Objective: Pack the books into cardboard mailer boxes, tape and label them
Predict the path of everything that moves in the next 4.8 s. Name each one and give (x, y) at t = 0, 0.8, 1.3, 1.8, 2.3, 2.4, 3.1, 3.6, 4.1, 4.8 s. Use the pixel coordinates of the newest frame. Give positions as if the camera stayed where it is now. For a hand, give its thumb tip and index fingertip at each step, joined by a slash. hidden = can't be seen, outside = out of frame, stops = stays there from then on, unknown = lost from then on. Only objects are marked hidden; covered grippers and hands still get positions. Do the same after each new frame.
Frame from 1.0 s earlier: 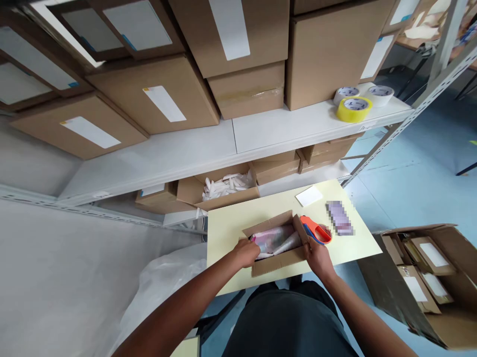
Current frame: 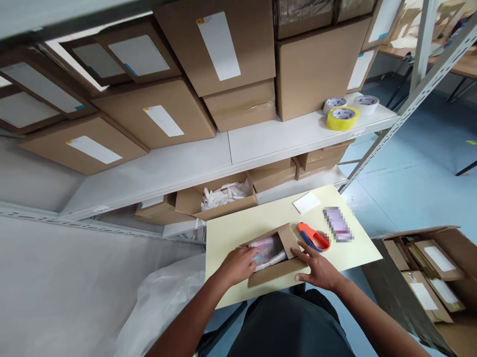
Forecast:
small cardboard mailer box: (270, 255) (271, 251) (270, 253) (269, 249) (268, 248) (267, 248) (262, 247) (264, 245) (265, 248) (269, 246)
left hand: (251, 261)/(256, 255) (237, 273)/(252, 263) (247, 266)/(262, 262) (253, 262)/(259, 252) (251, 259)/(256, 255) (251, 263)/(256, 254) (250, 250)/(241, 242) (251, 250)/(245, 238) stops
right hand: (295, 273)/(291, 250) (304, 260)/(295, 258) (304, 262)/(294, 259) (290, 258)/(296, 256) (287, 248)/(296, 233) (287, 247)/(296, 229) (282, 246)/(275, 241) (280, 245)/(278, 240) (284, 245)/(282, 237) (313, 244)/(309, 234)

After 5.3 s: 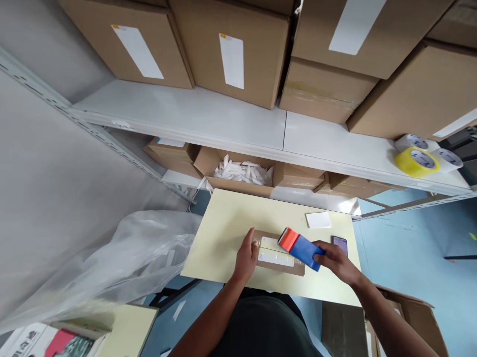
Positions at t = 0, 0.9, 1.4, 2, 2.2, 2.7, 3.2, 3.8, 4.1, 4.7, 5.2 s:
small cardboard mailer box: (277, 253) (264, 258) (264, 258) (264, 258) (264, 258) (266, 259) (270, 255) (281, 250) (263, 245) (261, 249) (253, 249)
orange and blue tape dispenser: (301, 249) (286, 258) (285, 261) (267, 252) (267, 251) (267, 250) (302, 253) (319, 259) (305, 256) (312, 262) (304, 267)
left hand: (255, 241)/(254, 228) (253, 257)/(260, 257) (262, 250)/(265, 251) (239, 243)/(244, 243) (242, 242)/(246, 243) (258, 262)/(254, 235) (258, 257)/(259, 235) (270, 267)/(274, 236) (266, 268)/(273, 235) (264, 266)/(273, 238) (254, 240)/(255, 215)
right hand: (315, 255)/(309, 252) (296, 260)/(292, 258) (294, 264)/(291, 259) (274, 254)/(272, 253) (273, 254)/(271, 251) (274, 253)/(273, 251) (308, 253)/(307, 254) (320, 258)/(324, 262) (308, 256)/(310, 259) (309, 260)/(314, 263) (307, 275)/(304, 275)

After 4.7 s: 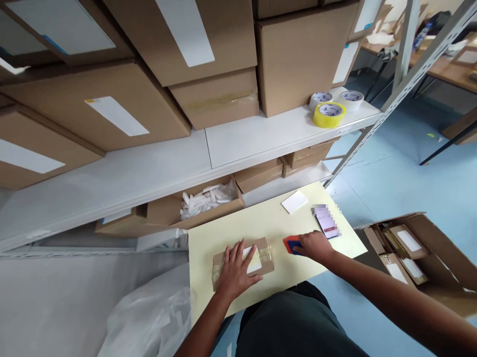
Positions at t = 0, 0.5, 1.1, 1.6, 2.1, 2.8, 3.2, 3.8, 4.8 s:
small cardboard mailer box: (243, 264) (237, 268) (229, 270) (243, 255) (246, 256) (251, 254) (244, 259) (247, 261) (252, 266)
orange and blue tape dispenser: (297, 244) (295, 251) (298, 258) (292, 263) (291, 266) (292, 245) (282, 248) (283, 255) (310, 274)
left hand: (259, 274)/(255, 245) (238, 258)/(231, 233) (239, 238)/(237, 231) (223, 237)/(223, 239) (279, 243)/(276, 251) (259, 218)/(257, 221) (250, 228)/(248, 229) (251, 253)/(252, 239) (273, 297)/(280, 279)
right hand: (294, 244)/(301, 244) (301, 257)/(300, 258) (304, 261)/(301, 265) (303, 258)/(306, 273) (300, 262)/(297, 273) (294, 236)/(301, 248) (284, 236)/(289, 244) (286, 241)/(286, 249) (309, 258)/(305, 264)

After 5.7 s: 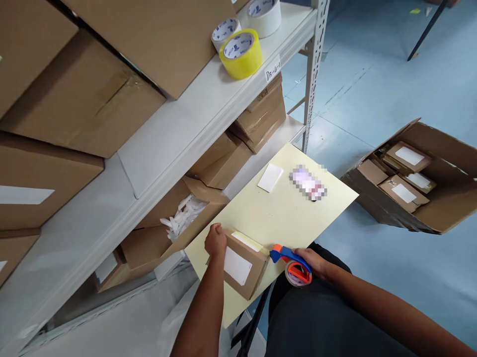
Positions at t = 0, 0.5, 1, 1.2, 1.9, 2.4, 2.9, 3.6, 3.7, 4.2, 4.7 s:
small cardboard mailer box: (240, 264) (239, 263) (232, 252) (231, 255) (231, 248) (236, 247) (234, 250) (225, 254) (224, 253) (227, 262) (236, 261)
orange and blue tape dispenser: (297, 257) (303, 261) (294, 259) (281, 240) (288, 256) (281, 247) (275, 241) (223, 162) (178, 127) (146, 141) (148, 135)
left hand: (221, 225)/(225, 218) (264, 283)/(268, 269) (252, 236)/(253, 226) (246, 229)/(247, 219) (247, 224)/(245, 216) (244, 218)/(247, 218) (249, 220)/(250, 221) (245, 221)/(248, 223) (245, 222)/(247, 224) (240, 225)/(243, 227) (220, 243)/(218, 244)

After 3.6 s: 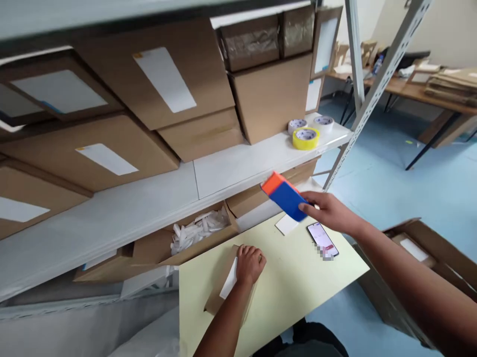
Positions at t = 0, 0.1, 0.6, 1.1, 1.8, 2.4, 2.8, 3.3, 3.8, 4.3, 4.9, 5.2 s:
small cardboard mailer box: (231, 284) (231, 283) (230, 295) (237, 298) (242, 282) stops
orange and blue tape dispenser: (285, 196) (269, 167) (229, 165) (233, 163) stops
white label sheet: (287, 224) (287, 224) (287, 224) (287, 224) (287, 224) (287, 224) (287, 223) (287, 222) (285, 221) (266, 228) (269, 231) (271, 231)
left hand: (262, 255)/(263, 258) (261, 256)/(262, 258) (256, 257)/(258, 260) (230, 270)/(225, 270) (206, 302)/(207, 296) (290, 229)/(291, 223) (282, 228)/(285, 227) (284, 226)/(284, 229) unknown
right hand: (298, 208)/(296, 211) (280, 181)/(279, 182) (242, 167)/(236, 159) (249, 283)/(253, 270) (240, 308)/(226, 299) (307, 273)/(300, 269) (303, 252)/(299, 247) (290, 230)/(291, 221) (291, 225)/(291, 216) (286, 230)/(277, 221) (287, 230)/(275, 219) (280, 221)/(276, 220)

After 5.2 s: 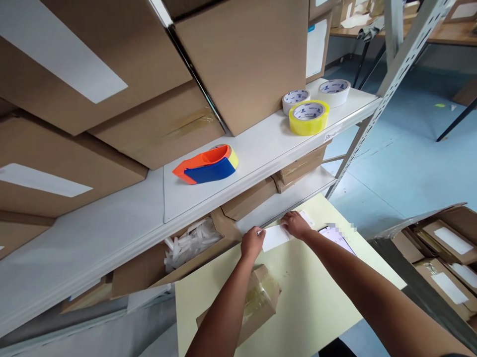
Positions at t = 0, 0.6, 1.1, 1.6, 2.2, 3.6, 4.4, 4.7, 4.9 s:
white label sheet: (275, 236) (262, 247) (247, 260) (224, 344) outside outside outside outside outside
right hand: (284, 226)/(279, 224) (282, 225)/(280, 221) (281, 224)/(280, 219) (224, 344)/(227, 323) outside outside outside outside outside

